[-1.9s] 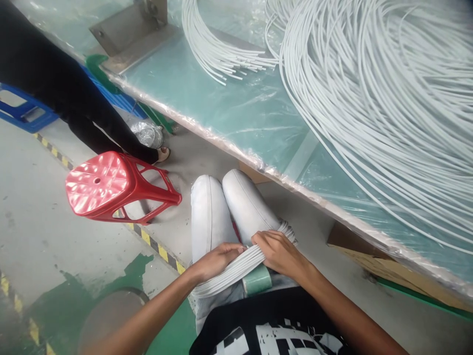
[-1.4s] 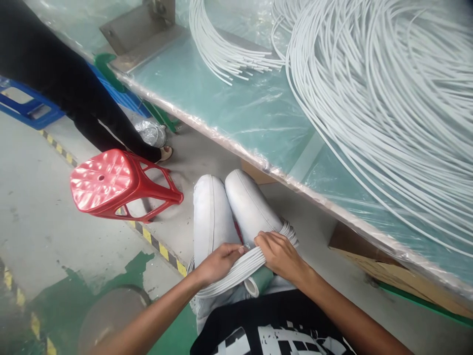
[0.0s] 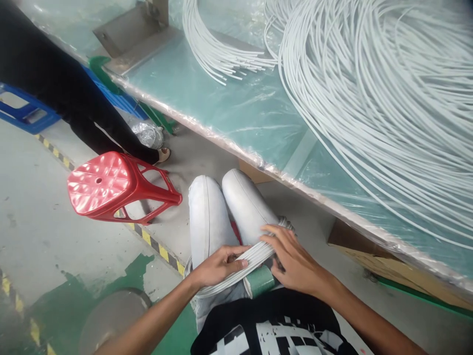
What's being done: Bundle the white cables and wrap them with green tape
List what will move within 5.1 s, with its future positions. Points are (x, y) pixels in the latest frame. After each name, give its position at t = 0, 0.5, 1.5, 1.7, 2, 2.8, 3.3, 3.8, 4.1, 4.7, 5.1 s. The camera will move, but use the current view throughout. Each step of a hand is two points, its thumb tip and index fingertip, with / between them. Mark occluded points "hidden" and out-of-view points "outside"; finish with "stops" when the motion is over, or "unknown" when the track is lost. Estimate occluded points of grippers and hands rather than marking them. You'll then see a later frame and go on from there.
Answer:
bundle of white cables: (251, 258) (253, 263) (242, 277) (244, 278) (243, 276) (244, 269) (252, 267) (253, 262) (253, 261) (247, 260) (238, 253)
green tape roll: (259, 282) (261, 284) (242, 244) (239, 241) (239, 237) (239, 234) (239, 234) (236, 235) (235, 238) (246, 259) (255, 277)
left hand: (250, 263)/(261, 248) (258, 277)/(266, 254) (252, 271)/(249, 274) (249, 266)/(243, 275) (247, 262)/(241, 265) (251, 272)/(238, 249) (247, 273)/(247, 257) (247, 265)/(246, 250) (243, 266)/(245, 251) (243, 268)/(242, 258) (236, 264)/(236, 251)
right hand: (274, 259)/(263, 244) (261, 293)/(269, 276) (237, 259)/(253, 244) (234, 257)/(251, 240) (233, 252)/(250, 236) (233, 246)/(250, 232) (233, 247)/(250, 232) (229, 245)/(249, 237) (225, 248)/(249, 242) (258, 286)/(254, 256) (257, 286)/(258, 269)

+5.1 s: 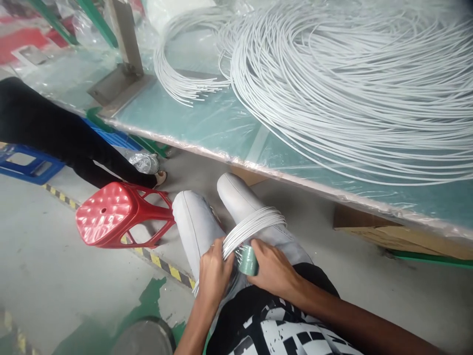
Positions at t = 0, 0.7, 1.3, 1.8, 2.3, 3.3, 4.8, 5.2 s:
bundle of white cables: (231, 243) (233, 242) (242, 239) (249, 243) (248, 243) (237, 236) (239, 255) (232, 249)
green tape roll: (248, 260) (263, 267) (271, 264) (277, 272) (265, 263) (242, 247) (224, 230) (229, 234)
left hand: (230, 252)/(229, 242) (240, 241)/(238, 243) (254, 238)/(249, 243) (257, 241)/(249, 244) (252, 254)/(248, 229) (255, 264)/(242, 235) (221, 230)/(233, 240) (232, 256)/(224, 239)
right hand: (252, 268)/(251, 254) (260, 265)/(255, 254) (262, 252)/(261, 250) (268, 256)/(266, 252) unknown

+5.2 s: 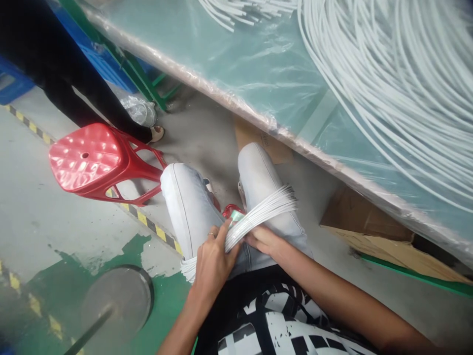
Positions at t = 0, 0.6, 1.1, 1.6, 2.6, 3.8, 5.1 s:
bundle of white cables: (236, 233) (248, 231) (250, 226) (251, 232) (240, 228) (246, 222) (248, 228)
green tape roll: (236, 216) (262, 254) (275, 267) (277, 270) (226, 200) hidden (271, 264)
left hand: (239, 241)/(232, 221) (256, 233)/(246, 239) (258, 227)/(247, 231) (246, 232)/(250, 225) (229, 205)/(228, 200) (253, 233)/(243, 211) (248, 228)/(256, 222)
right hand: (236, 220)/(233, 219) (262, 245)/(257, 239) (273, 252)/(269, 252) (275, 247)/(264, 247) (257, 232)/(251, 227) unknown

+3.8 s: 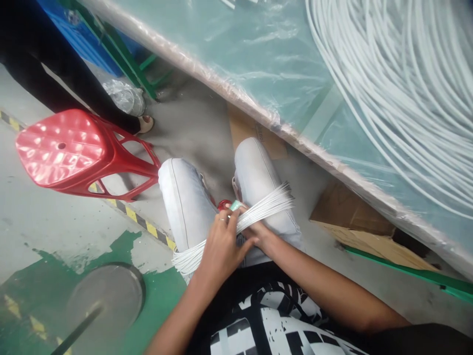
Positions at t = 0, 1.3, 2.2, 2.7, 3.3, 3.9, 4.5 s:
bundle of white cables: (242, 222) (244, 228) (236, 223) (236, 223) (234, 218) (233, 210) (236, 218)
green tape roll: hidden (269, 267) (224, 201) (222, 200) (231, 199) (256, 242) (262, 254)
left hand: (249, 233)/(240, 210) (245, 228)/(252, 221) (228, 206)/(225, 193) (226, 202)/(224, 195) (241, 221)/(232, 203) (236, 215)/(233, 207) (235, 225)/(238, 208)

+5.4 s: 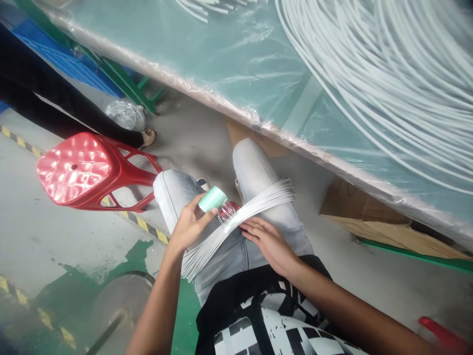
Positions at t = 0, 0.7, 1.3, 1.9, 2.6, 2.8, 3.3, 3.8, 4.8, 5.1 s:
bundle of white cables: (232, 224) (232, 224) (235, 216) (243, 216) (247, 213) (247, 212) (240, 212) (231, 211) (232, 218) (234, 223)
green tape roll: (212, 200) (223, 203) (236, 222) (254, 247) (260, 264) (259, 256) (256, 252) (239, 239) (221, 207) (225, 214)
left hand: (219, 210)/(214, 195) (224, 205)/(225, 202) (239, 223)/(236, 212) (249, 214)/(241, 221) (248, 208)/(243, 220) (248, 206)/(241, 223) (255, 216)/(241, 222) (245, 256)/(238, 219) (225, 216)/(222, 200) (229, 223)/(214, 195)
right hand: (248, 226)/(243, 219) (227, 210)/(222, 203) (234, 215)/(233, 212) (251, 242)/(247, 232) (253, 258)/(248, 240) (255, 253)/(249, 238) (251, 249)/(247, 237) (236, 232)/(230, 223) (227, 208)/(217, 204) (230, 209)/(221, 206)

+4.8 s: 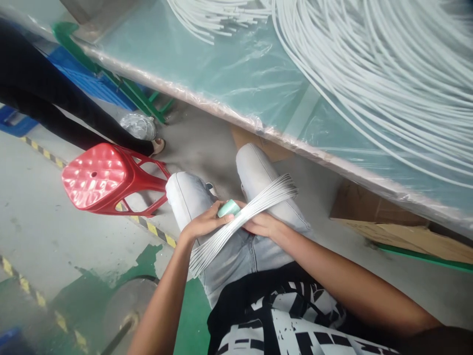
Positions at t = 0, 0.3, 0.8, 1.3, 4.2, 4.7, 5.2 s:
bundle of white cables: (239, 219) (241, 223) (238, 221) (247, 214) hidden hidden outside
green tape roll: (229, 209) (232, 215) (249, 236) (253, 242) (317, 28) (317, 28) hidden
left hand: (233, 216)/(229, 202) (237, 222)/(222, 196) (243, 227)/(240, 221) (251, 213)/(244, 226) unknown
right hand: (235, 209)/(225, 205) (238, 210)/(229, 207) (251, 236)/(245, 227) (248, 236)/(247, 231) unknown

